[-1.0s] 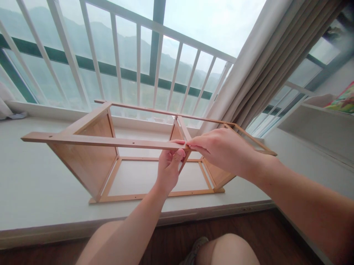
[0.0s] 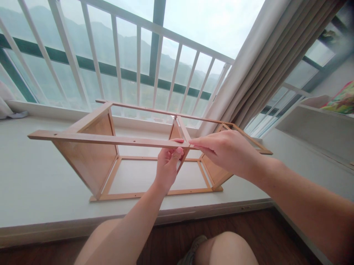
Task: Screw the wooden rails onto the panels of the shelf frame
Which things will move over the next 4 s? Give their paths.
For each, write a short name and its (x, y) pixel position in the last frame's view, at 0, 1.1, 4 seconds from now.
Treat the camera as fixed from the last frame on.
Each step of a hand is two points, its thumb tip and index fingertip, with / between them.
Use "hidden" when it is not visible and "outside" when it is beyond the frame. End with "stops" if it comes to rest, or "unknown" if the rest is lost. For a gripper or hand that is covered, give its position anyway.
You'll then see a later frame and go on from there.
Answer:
left hand: (181, 148)/(182, 143) (179, 200)/(184, 202) unknown
right hand: (198, 146)/(192, 146) (216, 212)/(208, 207) unknown

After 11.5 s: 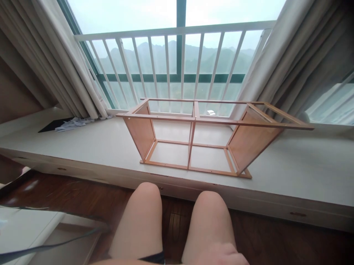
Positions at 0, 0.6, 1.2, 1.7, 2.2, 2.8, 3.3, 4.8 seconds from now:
silver hex key: hidden (174, 199) (193, 190) (202, 154) (195, 108) (192, 109) (191, 110) (194, 112)

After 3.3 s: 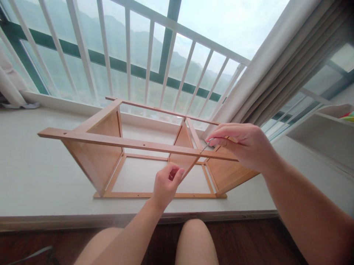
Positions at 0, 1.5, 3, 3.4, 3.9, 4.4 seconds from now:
silver hex key: (205, 147) (206, 149) (210, 145) (208, 141) stops
left hand: (182, 171)/(179, 177) (173, 173)/(171, 179) stops

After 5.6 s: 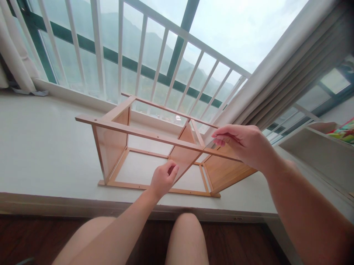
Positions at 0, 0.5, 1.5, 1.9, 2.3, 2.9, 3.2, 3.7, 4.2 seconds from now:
right hand: (220, 137)/(214, 138) (219, 138)/(213, 140) (212, 137)/(216, 143) (213, 131)/(217, 140) (218, 136)/(213, 138) (220, 139)/(213, 142) (222, 139)/(214, 145) (212, 138)/(214, 142) (213, 132)/(218, 142)

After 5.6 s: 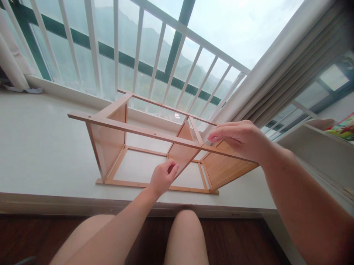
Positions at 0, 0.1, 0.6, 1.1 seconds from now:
right hand: (220, 138)/(210, 144) (222, 136)/(210, 144) (215, 135)/(208, 143) (210, 143)/(204, 138)

